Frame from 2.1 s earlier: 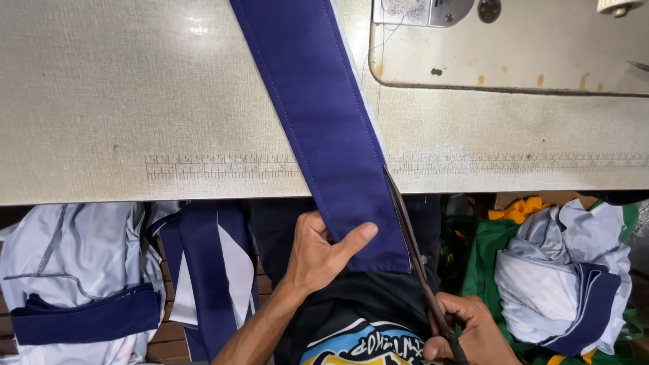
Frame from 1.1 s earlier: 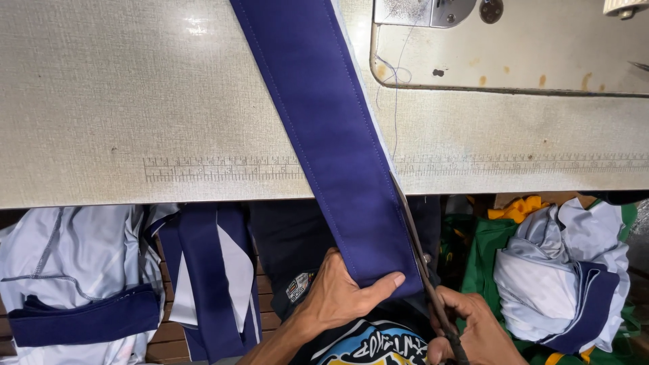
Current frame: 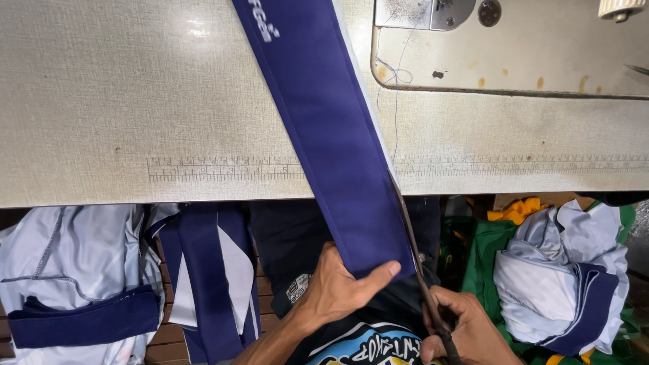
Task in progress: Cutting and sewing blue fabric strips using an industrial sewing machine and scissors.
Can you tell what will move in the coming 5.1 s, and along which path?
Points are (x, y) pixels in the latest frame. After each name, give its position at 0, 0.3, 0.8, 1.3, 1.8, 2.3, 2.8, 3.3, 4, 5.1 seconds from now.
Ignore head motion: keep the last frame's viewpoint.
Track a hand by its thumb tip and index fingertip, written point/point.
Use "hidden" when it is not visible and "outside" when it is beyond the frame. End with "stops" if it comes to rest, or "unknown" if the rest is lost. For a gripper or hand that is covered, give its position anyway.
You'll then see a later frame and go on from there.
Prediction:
navy fabric strip with stitched edges and logo: (331, 137) (330, 141) (331, 140) (336, 151) (343, 164) (349, 176) (358, 198) (360, 204) (366, 223) (376, 243)
large tailor's scissors with wrapped handles: (420, 269) (419, 269) (419, 267) (418, 264) (416, 264) (418, 260) (418, 259) (418, 260) (417, 258) (419, 254)
left hand: (398, 264)/(371, 278) (400, 273)/(379, 277) (394, 254)/(355, 277) (398, 264)/(360, 282) (389, 264)/(375, 266) (393, 258)/(351, 282) (401, 277)/(368, 290) (384, 257)/(363, 277) (392, 265)/(359, 290) (397, 281)/(377, 297)
right hand: (407, 340)/(441, 325) (408, 333)/(441, 325) (408, 332)/(436, 320) (406, 338)/(442, 325) (408, 331)/(444, 325) (409, 327)/(441, 320) (408, 332)/(440, 318) (409, 326)/(446, 321) (408, 324)/(443, 319) (413, 315)/(443, 310)

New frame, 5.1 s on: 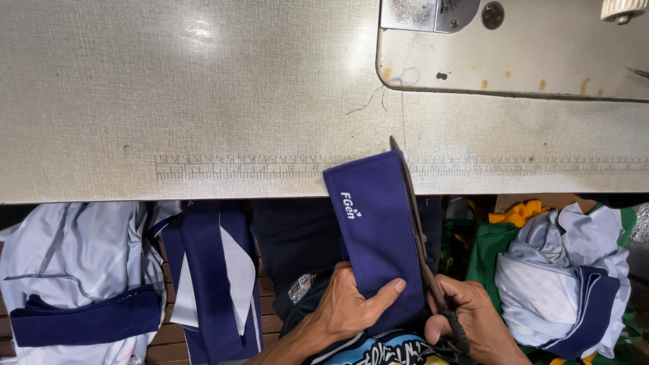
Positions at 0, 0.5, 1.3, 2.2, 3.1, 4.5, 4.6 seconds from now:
navy fabric strip with stitched edges and logo: (379, 243) (364, 224) (217, 287) (382, 230) (361, 225) (258, 242) (264, 224)
large tailor's scissors with wrapped handles: (423, 253) (560, 121) (573, 99) stops
left hand: (400, 281)/(381, 297) (378, 275)/(359, 293) outside (368, 227)/(392, 197) (381, 226)/(379, 203) (22, 262)/(83, 229) (35, 232)/(95, 202)
right hand: (416, 315)/(446, 311) (526, 201)/(585, 216) (422, 296)/(408, 266) (397, 206)/(392, 210) (390, 211)/(383, 211) (412, 234)/(434, 209) (416, 222)/(445, 200)

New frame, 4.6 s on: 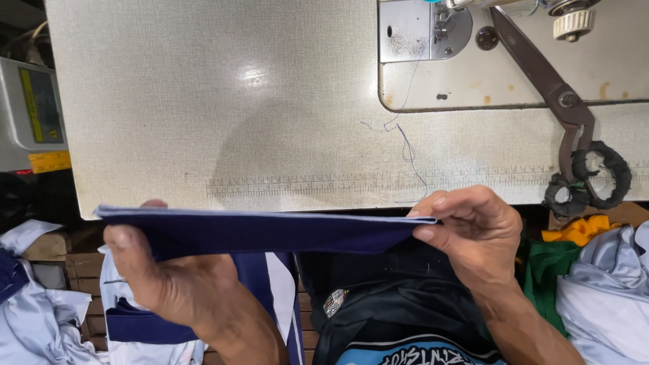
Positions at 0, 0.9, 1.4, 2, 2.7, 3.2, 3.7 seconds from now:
navy fabric strip with stitched edges and logo: (269, 231) (289, 145) (290, 147) (270, 162) (271, 159) stops
large tailor's scissors with wrapped handles: (568, 105) (568, 105) (568, 105) (578, 122) (452, 247) (444, 242) (444, 241)
left hand: (116, 231)/(153, 214) (404, 204)/(409, 188) (395, 185)/(392, 183) (370, 170)/(369, 172) (371, 178)/(372, 179) stops
right hand: (414, 233)/(438, 212) (394, 203)/(421, 196) (410, 216)/(444, 185) (572, 206)/(595, 174) (440, 318)/(489, 296) (434, 310)/(483, 290) (435, 308)/(484, 290)

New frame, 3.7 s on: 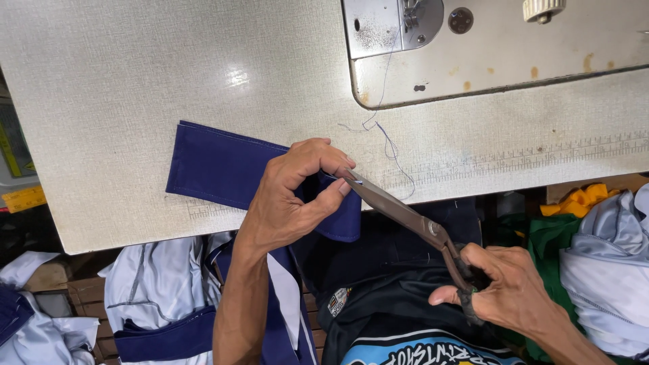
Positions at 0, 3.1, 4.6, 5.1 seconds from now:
navy fabric strip with stitched edges and logo: (248, 170) outside hidden hidden
large tailor's scissors with wrapped handles: (434, 233) hidden (589, 20) (589, 20)
navy fabric strip with open white lining: hidden (214, 346) (198, 112) (241, 139)
left hand: (348, 182)/(349, 181) (200, 343)/(200, 342) (413, 63)/(423, 22) (278, 45)/(236, 4)

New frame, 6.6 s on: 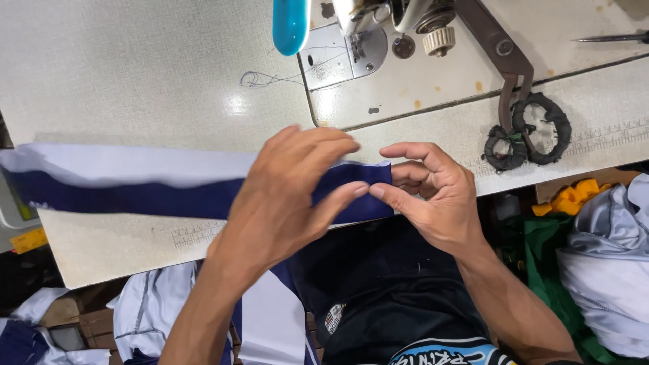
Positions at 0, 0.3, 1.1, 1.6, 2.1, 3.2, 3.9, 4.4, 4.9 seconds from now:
navy fabric strip with open white lining: (198, 188) (202, 197) (199, 195) (198, 198) (191, 156) (193, 148) (200, 126) (198, 124) (195, 123)
left hand: (364, 190)/(355, 151) (392, 175)/(387, 166) (378, 159)/(373, 158) (368, 148)/(362, 154) (361, 81)/(350, 86) (359, 78)/(354, 79) (352, 74)/(352, 58) (355, 77)/(348, 58) (363, 100)/(350, 57)
right hand: (372, 191)/(382, 157) (372, 190)/(390, 154) (375, 184)/(382, 171) (374, 190)/(379, 183) (365, 129)/(372, 127) (367, 130)/(378, 133) (368, 106)/(376, 107) stops

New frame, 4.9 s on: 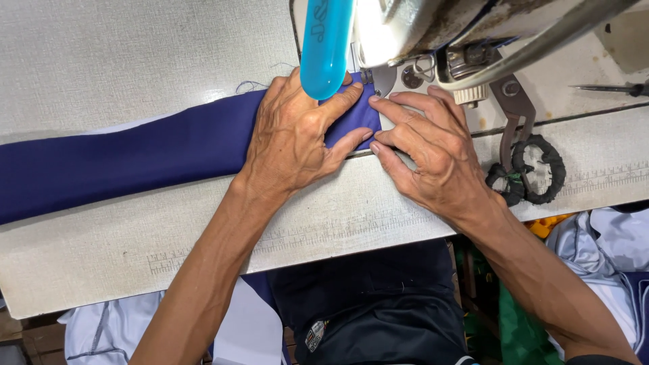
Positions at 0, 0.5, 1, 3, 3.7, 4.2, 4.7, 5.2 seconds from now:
navy fabric strip with open white lining: (182, 145) (178, 137) (182, 130) (95, 106) (358, 208) (359, 188) (355, 191) (353, 191)
left hand: (369, 132)/(359, 86) (368, 126)/(356, 79) (363, 131)/(352, 80) (211, 80)/(207, 41) (355, 295)/(344, 268) (357, 278)/(350, 273) (347, 274)/(340, 288) (346, 273)/(339, 290)
right hand: (371, 142)/(379, 143) (377, 147)/(378, 132) (379, 147)/(379, 131) outside/(580, 308) (375, 278)/(370, 277) (395, 272)/(394, 272) (388, 290)/(400, 283) (387, 262)/(385, 245)

